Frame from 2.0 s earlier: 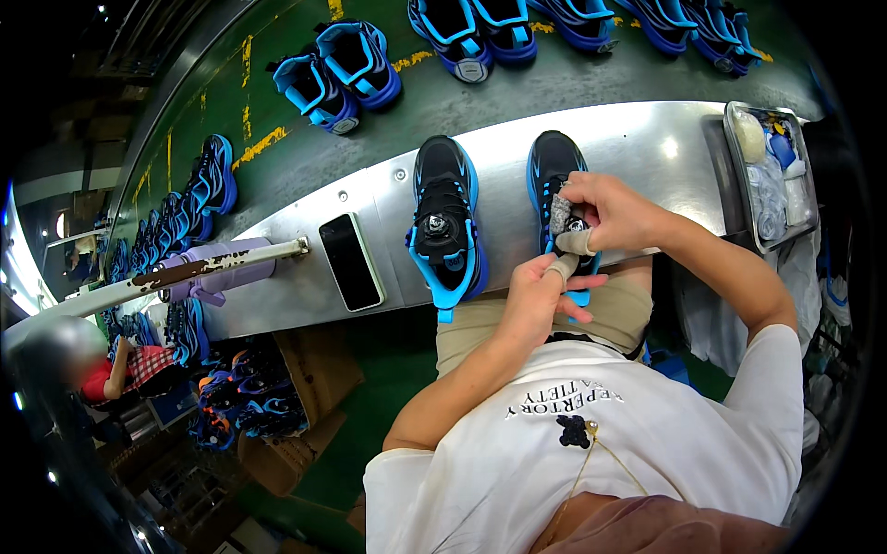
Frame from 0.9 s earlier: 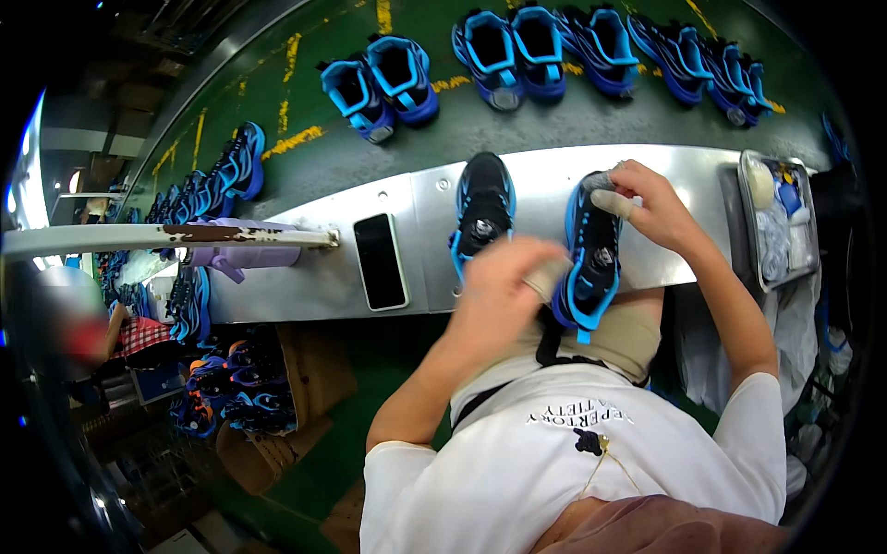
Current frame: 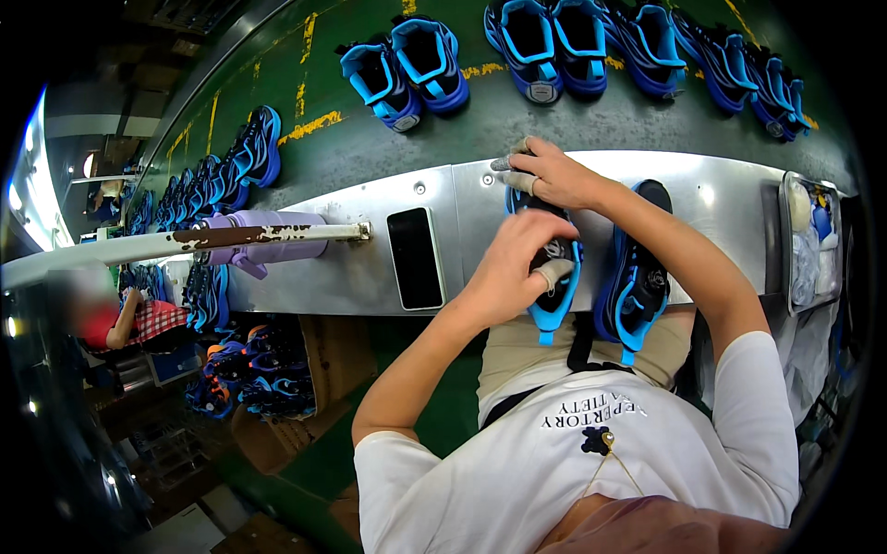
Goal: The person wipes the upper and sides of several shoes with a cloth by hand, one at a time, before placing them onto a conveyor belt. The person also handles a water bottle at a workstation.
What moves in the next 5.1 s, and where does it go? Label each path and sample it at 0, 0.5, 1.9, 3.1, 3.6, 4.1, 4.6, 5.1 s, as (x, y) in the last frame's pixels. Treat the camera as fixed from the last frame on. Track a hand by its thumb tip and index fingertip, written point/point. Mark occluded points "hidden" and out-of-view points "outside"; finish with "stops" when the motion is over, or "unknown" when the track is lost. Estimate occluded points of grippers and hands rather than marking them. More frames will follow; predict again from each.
black and blue sneaker: (546, 256) (548, 257) (548, 231) (448, 59) (475, 47) (489, 62) (438, 64) (438, 64)
black and blue sneaker: (636, 274) (636, 274) (645, 263) (545, 51) (562, 48) (533, 36) (489, 37) (489, 37)
black and blue sneaker: (380, 84) (380, 84) (380, 84) (380, 84) (380, 84) (380, 84) (377, 82) (503, 139)
black and blue sneaker: (430, 64) (430, 64) (430, 64) (430, 64) (430, 64) (430, 64) (423, 48) (592, 125)
black and blue sneaker: (525, 48) (525, 48) (497, 42) (586, 22) stops
black and blue sneaker: (581, 44) (581, 44) (559, 29) (639, 34) stops
left hand: (565, 262)/(576, 232) (567, 285)/(567, 245) (577, 349)/(617, 308) (553, 268)/(563, 251) (572, 281)/(578, 260) (580, 277)/(585, 258) (586, 276)/(589, 256) (534, 277)/(535, 253)
right hand: (510, 181)/(505, 167) (513, 182)/(511, 170) (532, 94)/(535, 58) (538, 58)/(530, 34) (510, 89)/(503, 72) (537, 81)/(538, 47) (384, 119)/(373, 97) (549, 146)/(552, 130)

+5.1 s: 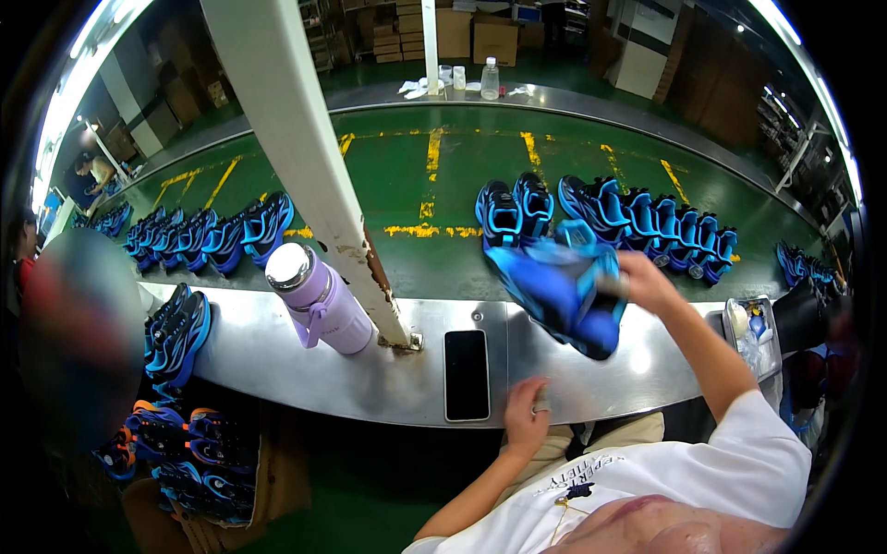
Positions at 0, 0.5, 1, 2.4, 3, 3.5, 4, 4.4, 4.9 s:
black and blue sneaker: (538, 288) (548, 382) (565, 384) (585, 384) stops
black and blue sneaker: (588, 288) (603, 364) (613, 373) (627, 374) (626, 375) (622, 369) (639, 365) stops
left hand: (542, 403)/(546, 381) (578, 392)/(583, 344) (575, 397)/(595, 387) (610, 384)/(606, 376) (613, 394)/(619, 383) (646, 393)/(646, 393) stops
right hand: (592, 286)/(588, 279) (631, 370)/(628, 330) (628, 388)/(621, 378) (642, 386)/(635, 369) (643, 383)/(640, 367) (644, 383)/(644, 366) (657, 379)/(653, 362) (659, 385)/(652, 367) (652, 379)/(649, 362)

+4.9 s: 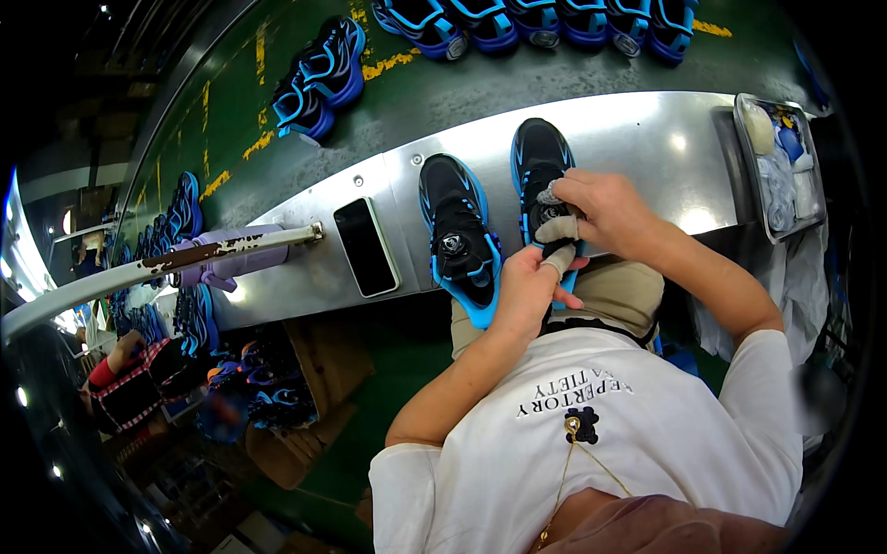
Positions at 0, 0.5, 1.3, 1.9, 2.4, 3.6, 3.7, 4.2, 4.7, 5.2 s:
black and blue sneaker: (459, 235) (459, 235) (459, 235) (459, 235) (459, 235) (482, 229) (487, 227) (500, 231) (505, 233) (499, 218)
black and blue sneaker: (546, 197) (547, 193) (551, 193) (557, 193) (557, 192) (569, 207) (569, 206) (574, 213) stops
left hand: (565, 241)/(573, 244) (565, 246)/(577, 246) (581, 248)/(593, 239) (581, 247)/(596, 247) (584, 242)/(595, 241) (481, 224)/(480, 208) (497, 226)/(488, 199) (519, 248)/(521, 237) (529, 244)/(516, 219) (497, 280)/(510, 267)
right hand: (559, 223)/(554, 197) (564, 228)/(556, 202) (566, 233)/(558, 204) (581, 227)/(567, 206) (569, 228)/(564, 205) (575, 232)/(572, 203) (564, 210)/(552, 179) (430, 143)/(441, 142) (437, 145)/(448, 148) (400, 178)/(394, 169)

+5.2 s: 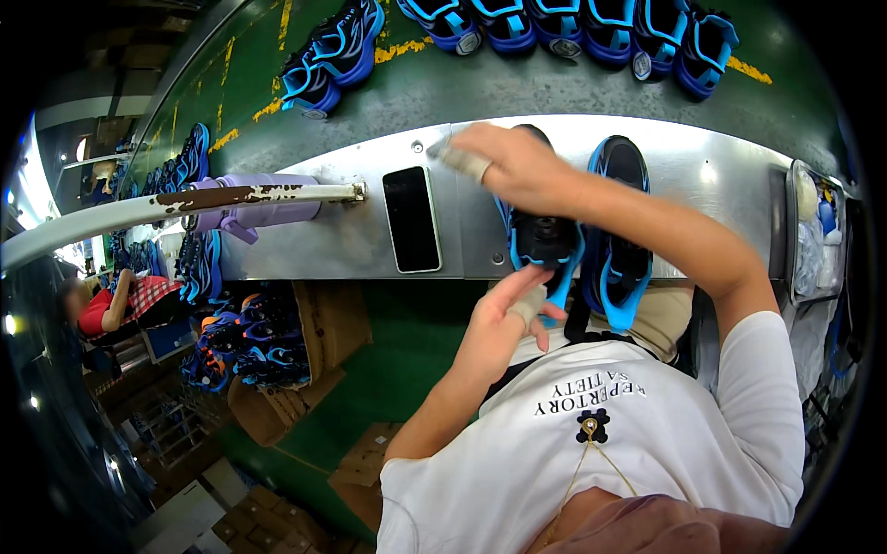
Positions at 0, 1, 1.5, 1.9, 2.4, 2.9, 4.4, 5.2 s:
left hand: (533, 294)/(548, 282) (564, 248)/(553, 221) (548, 264)/(572, 248) (562, 236)/(562, 205) (565, 252)/(576, 218) (571, 258)/(569, 224) (569, 258)/(568, 229) (582, 249)/(548, 220)
right hand: (451, 166)/(444, 153) (498, 140)/(498, 128) (494, 144)/(498, 133) (495, 140)/(502, 131) (497, 134)/(509, 131) (499, 132)/(507, 130) (516, 133)/(512, 128) (512, 128)/(517, 130)

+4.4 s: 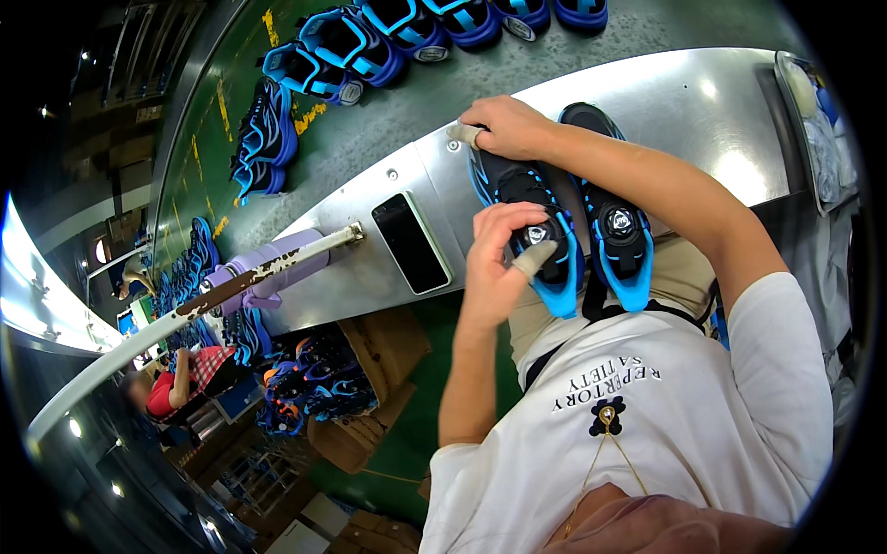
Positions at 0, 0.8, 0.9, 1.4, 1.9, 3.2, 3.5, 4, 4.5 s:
black and blue sneaker: (528, 222) (528, 221) (529, 222) (531, 224) (519, 225) (509, 230) (505, 236) (509, 219) (529, 204)
black and blue sneaker: (613, 211) (613, 211) (613, 211) (613, 211) (613, 211) (613, 211) (613, 211) (600, 200) (610, 192)
black and blue sneaker: (410, 26) (410, 26) (410, 26) (410, 26) (410, 26) (410, 26) (410, 26) (410, 26) (363, 82)
black and blue sneaker: (467, 21) (467, 21) (467, 21) (467, 21) (467, 21) (467, 21) (467, 21) (467, 21) (395, 44)
left hand: (549, 251)/(538, 222) (560, 237)/(516, 220) (564, 239)/(527, 222) (558, 242)/(551, 219) (555, 248)/(539, 224) (541, 257)/(555, 246) (535, 262)/(550, 253) (598, 319)/(615, 265) (611, 299)/(618, 266)
right hand: (468, 135)/(466, 130) (462, 132)/(471, 130) (463, 131)/(471, 129) (466, 129)/(476, 126) (464, 128)/(479, 128) (542, 252)/(532, 222) (551, 250)/(535, 226) (429, 132)/(419, 89) (382, 92)/(384, 52)

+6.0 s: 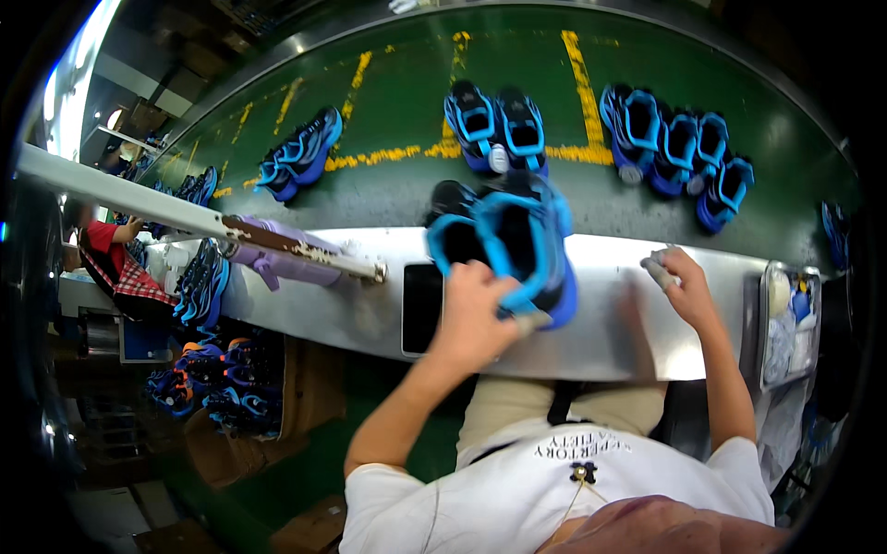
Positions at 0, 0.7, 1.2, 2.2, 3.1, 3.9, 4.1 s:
black and blue sneaker: (457, 238) (536, 316) (539, 321) (549, 323) (561, 331) stops
black and blue sneaker: (527, 247) (607, 329) (618, 332) (627, 340) (640, 348) (644, 326) (648, 327)
left hand: (536, 325)/(518, 296) (530, 320)/(544, 289) (539, 347)/(563, 332) (565, 343)/(573, 328) (585, 335)/(589, 318) (631, 373)/(639, 367) (635, 374)/(644, 368)
right hand: (653, 270)/(650, 264) (616, 316)/(612, 293) (645, 346)/(626, 332) (616, 351)/(617, 324) (631, 362)/(627, 326) (629, 355)/(634, 324) (635, 355)/(640, 328)

